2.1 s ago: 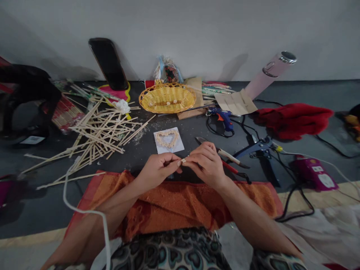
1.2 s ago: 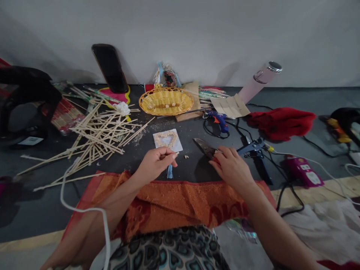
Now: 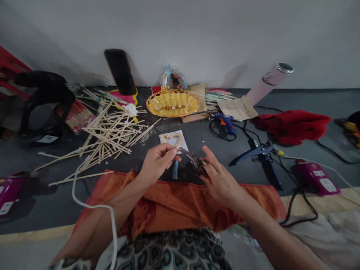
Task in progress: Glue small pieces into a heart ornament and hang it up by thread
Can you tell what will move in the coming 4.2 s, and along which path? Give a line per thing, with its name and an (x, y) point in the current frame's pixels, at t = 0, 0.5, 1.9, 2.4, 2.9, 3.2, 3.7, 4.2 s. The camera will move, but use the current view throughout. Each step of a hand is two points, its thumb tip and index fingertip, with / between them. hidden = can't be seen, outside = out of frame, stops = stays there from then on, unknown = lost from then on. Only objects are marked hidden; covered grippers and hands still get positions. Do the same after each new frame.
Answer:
thin wooden stick: (176, 150) (176, 152) (177, 154) (177, 157) stops
left hand: (177, 149)/(177, 153) (179, 152)/(180, 159) (180, 154)/(177, 161) (182, 158)/(179, 164) (182, 156)/(177, 162) (182, 156)/(178, 162) stops
right hand: (205, 174)/(201, 172) (202, 176)/(197, 172) (205, 174)/(196, 159) stops

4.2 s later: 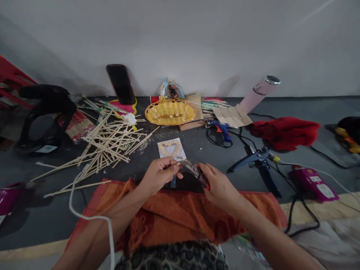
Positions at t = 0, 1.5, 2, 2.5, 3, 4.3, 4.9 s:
red-handled cutting shears: (198, 174) (230, 162) stops
thin wooden stick: (177, 164) (175, 164) (179, 168) (179, 173) (183, 174) (178, 165) (179, 165)
left hand: (181, 165)/(178, 171) (178, 163)/(178, 168) (178, 170)/(178, 173) (180, 172)/(177, 176) (181, 174)/(180, 178) (178, 166)/(179, 167) (178, 166)/(179, 168)
right hand: (206, 184)/(195, 167) (227, 167)/(234, 154) (188, 171)/(185, 171) (186, 173)/(184, 177) (190, 172)/(187, 177) (198, 164)/(190, 161) (198, 162)/(191, 161)

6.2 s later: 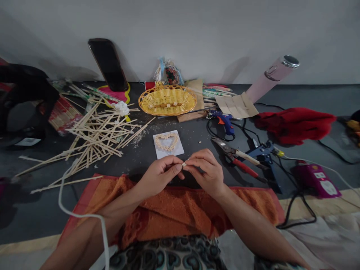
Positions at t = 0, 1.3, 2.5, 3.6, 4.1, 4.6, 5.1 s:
red-handled cutting shears: (234, 156) (234, 156) (231, 157) (239, 152) (203, 170) (193, 169) (192, 173)
thin wooden stick: (179, 165) (179, 170) (174, 159) (174, 159) (169, 153) (170, 156) (170, 160)
left hand: (183, 166)/(185, 169) (182, 171)/(183, 174) (175, 162)/(177, 163) (176, 162)/(177, 163) (172, 155)/(173, 159) (174, 159)/(176, 163) (176, 162)/(178, 167)
right hand: (186, 165)/(186, 164) (186, 171)/(187, 170) (214, 155)/(208, 149) (235, 159)/(230, 149) (209, 181)/(200, 176) (205, 185)/(195, 175) (203, 186)/(196, 167)

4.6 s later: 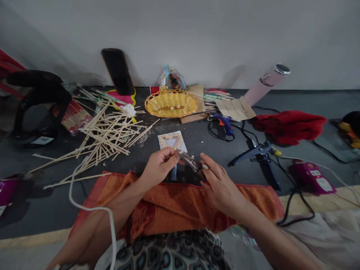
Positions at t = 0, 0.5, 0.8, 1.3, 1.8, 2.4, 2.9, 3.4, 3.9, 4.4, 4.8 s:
red-handled cutting shears: (196, 166) (196, 169) (195, 170) (195, 171) (200, 167) (200, 170) (199, 170) (202, 169) (200, 169) (201, 171) (208, 170)
thin wooden stick: (175, 153) (176, 156) (175, 154) (174, 156) (177, 154) (178, 156) (178, 161) (178, 157) (179, 160) stops
left hand: (180, 155)/(182, 160) (182, 158)/(183, 163) (180, 157)/(181, 162) (180, 158)/(179, 167) (183, 158)/(181, 160) (183, 159)/(177, 164) (183, 160)/(179, 168) (182, 158)/(178, 164) (183, 159)/(178, 165) stops
right hand: (208, 181)/(198, 171) (206, 182)/(200, 163) (206, 183)/(193, 162) (206, 182)/(193, 162) (208, 178)/(197, 159) (210, 179)/(198, 162) (210, 181)/(197, 164) (210, 180)/(198, 159) (210, 181)/(197, 162) (209, 182)/(197, 163) (215, 176)/(204, 157)

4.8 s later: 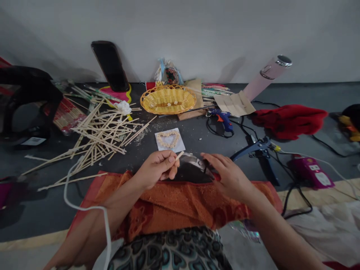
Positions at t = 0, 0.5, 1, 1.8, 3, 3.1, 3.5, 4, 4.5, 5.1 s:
red-handled cutting shears: (206, 167) (236, 152) stops
left hand: (178, 155)/(177, 165) (179, 160)/(178, 165) (180, 164)/(178, 167) (175, 155)/(177, 158) (180, 160)/(180, 160) (179, 160)/(179, 160) (179, 159)/(180, 160) (181, 161)/(185, 159) (184, 162)/(186, 163) (183, 163)/(184, 166)
right hand: (214, 173)/(202, 154) (226, 153)/(227, 148) (186, 162)/(186, 170) (200, 152)/(192, 150) (199, 149)/(193, 148) (200, 148)/(194, 148) (196, 161)/(194, 162) (192, 161)/(188, 163) stops

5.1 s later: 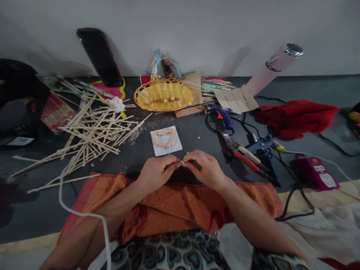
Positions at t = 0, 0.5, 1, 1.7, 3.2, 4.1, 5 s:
red-handled cutting shears: (238, 151) (238, 151) (238, 151) (238, 151) (207, 164) (201, 179) (191, 170)
thin wooden stick: (178, 162) (177, 163) (177, 162) (174, 156) (166, 149) (167, 153) (166, 154)
left hand: (178, 164)/(180, 167) (177, 165)/(179, 166) (176, 166)/(178, 166) (174, 159)/(173, 159) (168, 152)/(169, 156) (170, 154)/(171, 158) (170, 155)/(172, 160)
right hand: (186, 163)/(184, 162) (186, 163)/(184, 163) (186, 163)/(184, 163) (201, 150)/(197, 150) (207, 169)/(202, 158) (199, 188)/(191, 181) (202, 184)/(191, 173)

